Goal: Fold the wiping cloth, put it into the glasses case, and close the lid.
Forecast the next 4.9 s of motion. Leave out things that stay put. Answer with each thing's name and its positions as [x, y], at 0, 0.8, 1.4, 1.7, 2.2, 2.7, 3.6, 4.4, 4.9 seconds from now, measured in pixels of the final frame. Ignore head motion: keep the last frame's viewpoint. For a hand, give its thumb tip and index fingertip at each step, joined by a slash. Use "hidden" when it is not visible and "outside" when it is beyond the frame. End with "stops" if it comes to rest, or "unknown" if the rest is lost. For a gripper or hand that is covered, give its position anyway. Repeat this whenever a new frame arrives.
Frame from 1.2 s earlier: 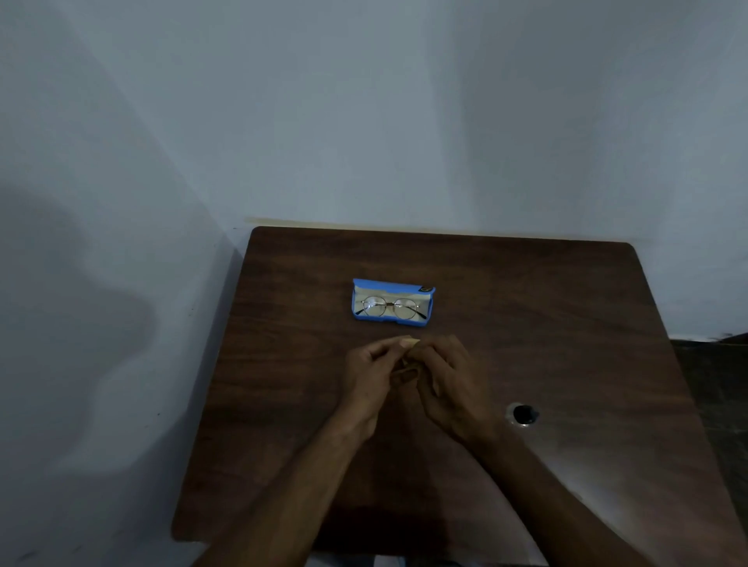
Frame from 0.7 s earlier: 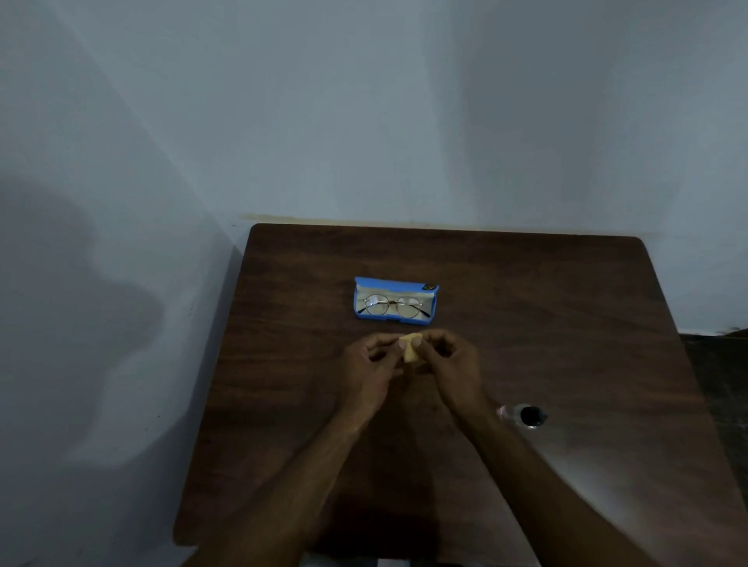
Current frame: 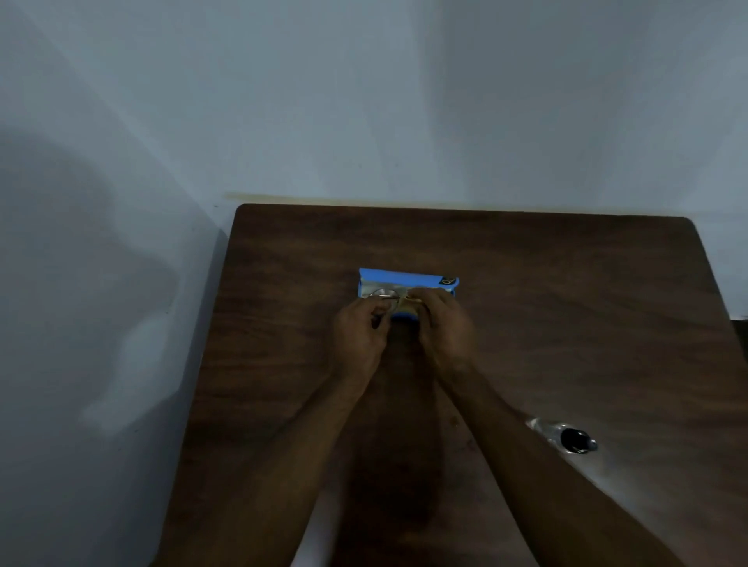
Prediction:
blue glasses case: [407, 292] [407, 292] [407, 292] [404, 298] [404, 302] [404, 302] [391, 228] stops
left hand: [387, 314]/[385, 301] [391, 314]/[389, 308] [341, 275]/[345, 282] [364, 268]/[361, 276] [366, 298]/[357, 277] [365, 300]/[358, 275] [359, 225]/[337, 213] [410, 341]/[399, 312] [411, 342]/[400, 313]
right hand: [421, 307]/[415, 290] [414, 323]/[408, 307] [465, 288]/[475, 276] [453, 269]/[450, 279] [446, 294]/[453, 279] [445, 300]/[454, 289] [437, 221]/[446, 215] [496, 470]/[499, 454] [529, 443]/[567, 432]

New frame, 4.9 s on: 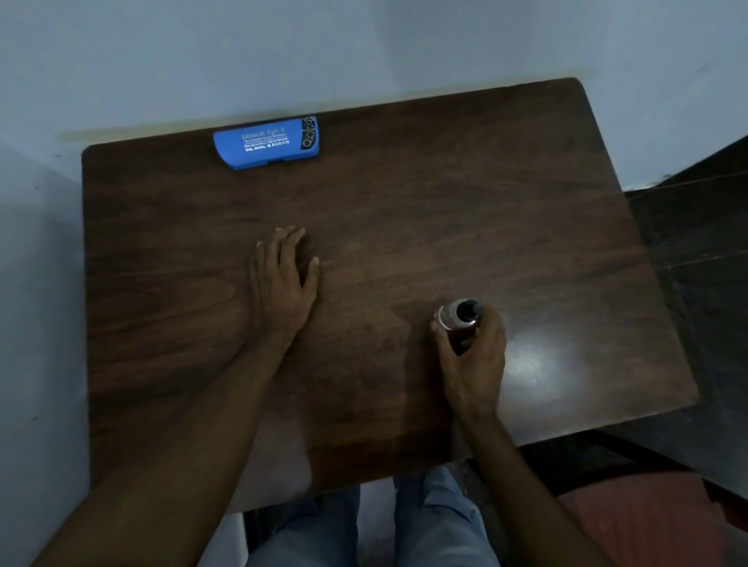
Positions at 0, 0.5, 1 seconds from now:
clear spray bottle with black cap: [458, 316] [400, 169] [353, 107]
left hand: [312, 258]/[295, 231] [313, 210]/[290, 188] [312, 209]/[289, 187]
right hand: [436, 324]/[469, 306] [384, 185]/[411, 162] [351, 134]/[363, 109]

